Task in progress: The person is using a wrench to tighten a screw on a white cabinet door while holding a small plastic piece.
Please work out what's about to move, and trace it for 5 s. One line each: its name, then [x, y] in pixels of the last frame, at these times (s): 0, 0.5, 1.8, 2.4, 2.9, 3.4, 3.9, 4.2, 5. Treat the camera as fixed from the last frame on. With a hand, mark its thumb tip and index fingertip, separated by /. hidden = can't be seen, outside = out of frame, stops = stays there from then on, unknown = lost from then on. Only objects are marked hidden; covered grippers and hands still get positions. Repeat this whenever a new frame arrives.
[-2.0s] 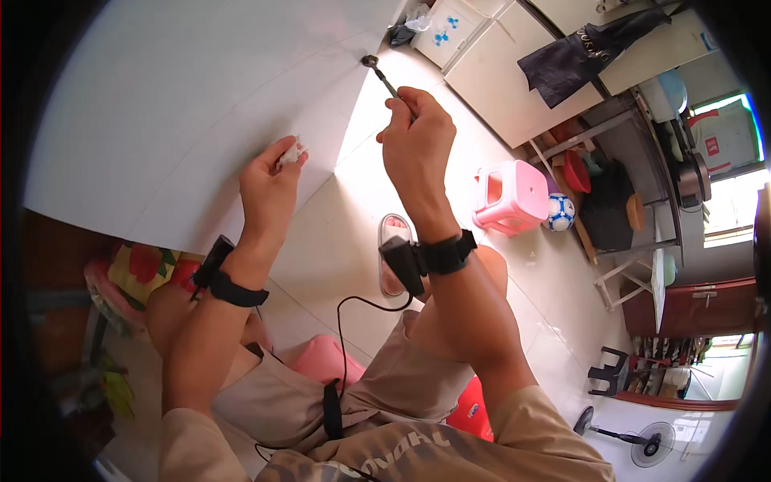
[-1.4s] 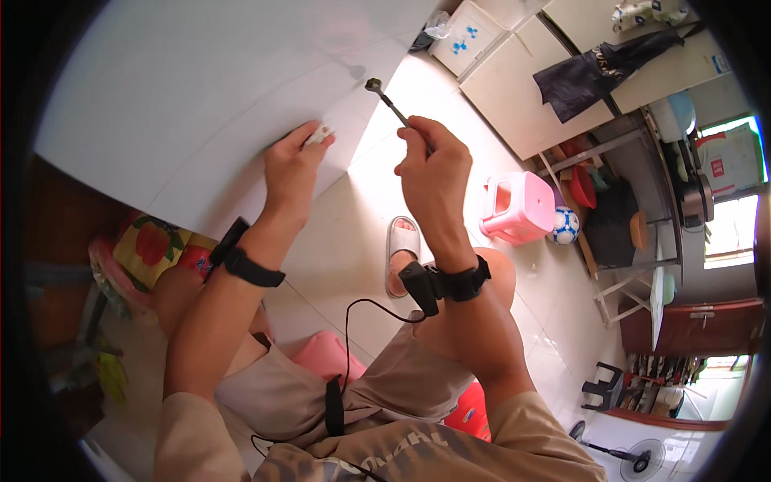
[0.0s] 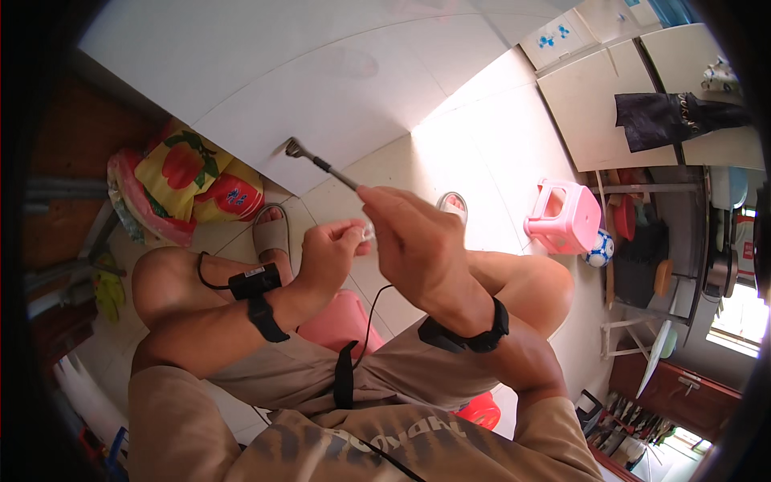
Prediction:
small gray long-handled brush: [328, 167] [370, 142] [460, 92] [505, 70] [531, 74] [494, 73] [319, 184] [315, 179] [376, 139]
crumpled white tissue: [366, 233] [331, 174] [380, 108] [389, 102] [432, 86] [423, 88] [338, 240] [334, 220] [320, 146]
left hand: [357, 227]/[369, 228] [324, 178]/[331, 167] [382, 116]/[385, 98] [396, 111]/[394, 92] [441, 97]/[438, 77] [434, 104]/[443, 88] [346, 244]/[350, 243] [372, 269]/[369, 269] [312, 162]/[311, 138]
right hand: [373, 213]/[363, 192] [400, 179]/[398, 163] [472, 118]/[470, 111] [513, 94]/[507, 88] [541, 108]/[536, 100] [523, 123]/[518, 112] [371, 244]/[354, 214] [356, 240]/[337, 203] [388, 196]/[379, 170]

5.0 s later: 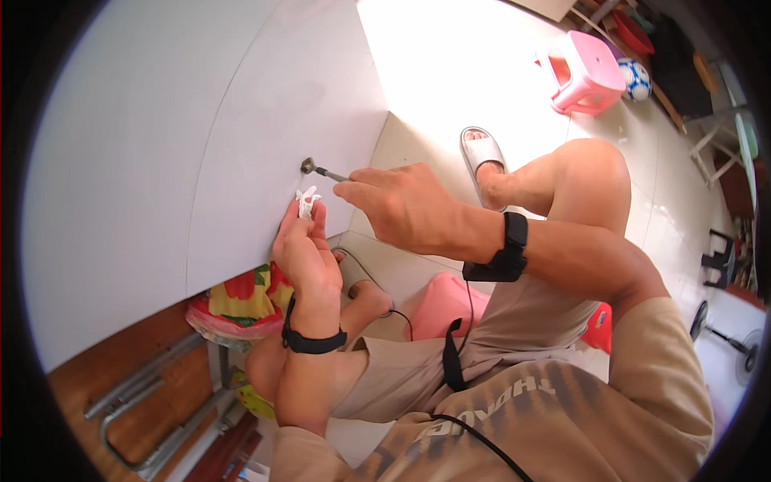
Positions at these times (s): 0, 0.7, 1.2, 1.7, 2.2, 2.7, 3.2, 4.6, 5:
small gray long-handled brush: [325, 172] [343, 110] [354, 77] [358, 33] [361, 8] [367, 25] [362, 23] [347, 130] [357, 106]
crumpled white tissue: [307, 201] [307, 160] [302, 142] [298, 127] [311, 106] [327, 82] [328, 39] [361, 212] [313, 170]
left hand: [307, 219]/[298, 199] [308, 180]/[295, 158] [304, 162]/[297, 135] [301, 148]/[290, 121] [310, 123]/[297, 104] [320, 91]/[315, 79] [317, 45]/[329, 32] [354, 217]/[351, 206] [310, 180]/[306, 168]
right hand: [374, 203]/[348, 191] [383, 140]/[359, 124] [387, 109]/[361, 90] [392, 73]/[363, 56] [382, 42]/[365, 34] [388, 59]/[372, 56] [384, 51]/[371, 51] [387, 162]/[361, 142] [385, 133]/[363, 115]

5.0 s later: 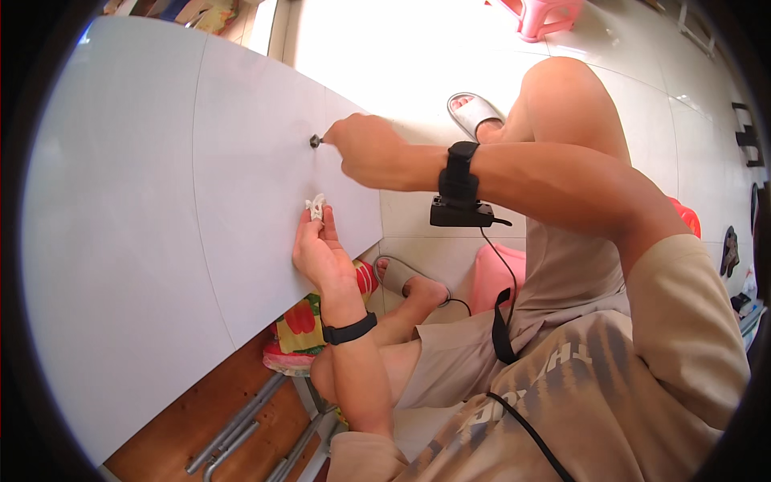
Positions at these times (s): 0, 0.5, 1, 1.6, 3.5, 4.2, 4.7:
small gray long-handled brush: [320, 141] [296, 108] [294, 88] [284, 147] [260, 297] [250, 269] [228, 221]
crumpled white tissue: [316, 207] [305, 175] [307, 153] hidden hidden [340, 219] [274, 234]
left hand: [314, 219]/[310, 208] [304, 186]/[298, 173] [310, 160]/[300, 146] [318, 166]/[325, 150] [357, 228]/[364, 218] [338, 225]/[339, 215] [273, 251]/[263, 239]
right hand: [355, 153]/[331, 144] [339, 139]/[330, 140] [335, 120]/[315, 110] [331, 182]/[330, 177] [349, 273]/[285, 288] [327, 233]/[275, 244] [315, 201]/[263, 208]

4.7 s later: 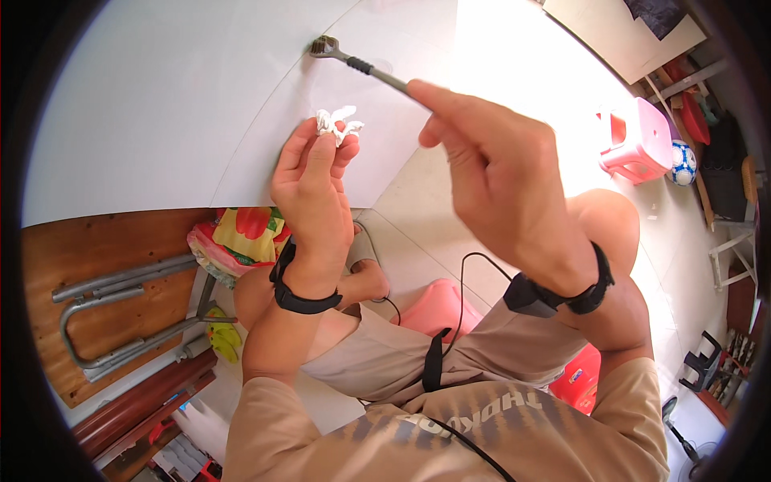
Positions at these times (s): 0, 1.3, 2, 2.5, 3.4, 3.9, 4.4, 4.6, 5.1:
small gray long-handled brush: [365, 67] [356, 112] [330, 163] [292, 199] [366, 94] [368, 96] [368, 117] [357, 90] [338, 120]
crumpled white tissue: [337, 124] [342, 140] [382, 160] [411, 175] [331, 135] [349, 144] [369, 153] [376, 156] [340, 149]
left hand: [326, 137]/[320, 120] [335, 146]/[336, 134] [398, 178]/[407, 175] [392, 182]/[407, 175] [319, 144]/[323, 129] [337, 150]/[340, 140] [412, 195]/[417, 189] [368, 165]/[371, 154] [334, 151]/[336, 140]
right hand: [451, 129]/[412, 90] [426, 138]/[401, 120] [402, 192]/[364, 172] [380, 232]/[340, 210] [442, 124]/[419, 103] [424, 131]/[411, 117] [417, 145]/[401, 129] [421, 141]/[405, 117] [402, 179]/[390, 153]

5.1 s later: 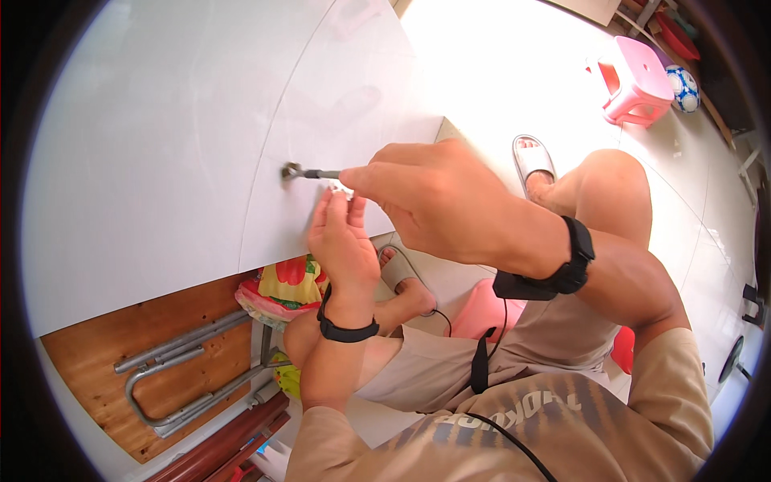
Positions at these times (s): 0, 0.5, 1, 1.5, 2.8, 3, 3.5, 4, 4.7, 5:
small gray long-handled brush: [316, 174] [332, 174] [301, 156] [326, 164] [350, 177] [323, 171] [320, 176] [324, 167] [351, 184] [333, 174]
crumpled white tissue: [341, 188] [359, 188] hidden hidden hidden hidden hidden hidden hidden hidden
left hand: [335, 191]/[337, 180] [354, 192]/[355, 179] [354, 191]/[358, 178] [377, 195]/[387, 187] [377, 194]/[384, 187] [374, 193]/[384, 186] [381, 194]/[387, 185] stops

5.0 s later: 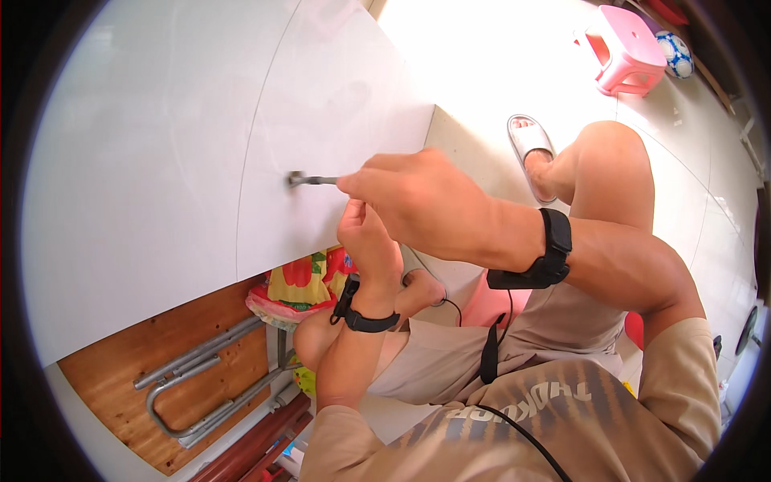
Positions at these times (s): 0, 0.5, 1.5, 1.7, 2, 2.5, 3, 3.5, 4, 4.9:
small gray long-handled brush: [316, 181] [307, 185] [323, 197] [301, 186] [285, 177] [286, 173] [282, 176] [303, 184] [319, 200] [330, 186]
left hand: [377, 192]/[381, 186] [383, 192]/[389, 188] [386, 198]/[386, 196] [381, 201]/[386, 196] [382, 198]/[389, 193] [377, 187]/[385, 182] [374, 190]/[381, 181] [384, 193]/[392, 192] [388, 200]/[397, 200] [374, 199]/[377, 193]
right hand: [374, 209]/[355, 191] [379, 209]/[353, 194] [381, 218]/[360, 204] [365, 218]/[342, 200] [363, 215]/[334, 194] [364, 206]/[332, 185] [363, 212]/[333, 187] [367, 215]/[342, 192] [379, 222]/[356, 206] [377, 193]/[366, 182]

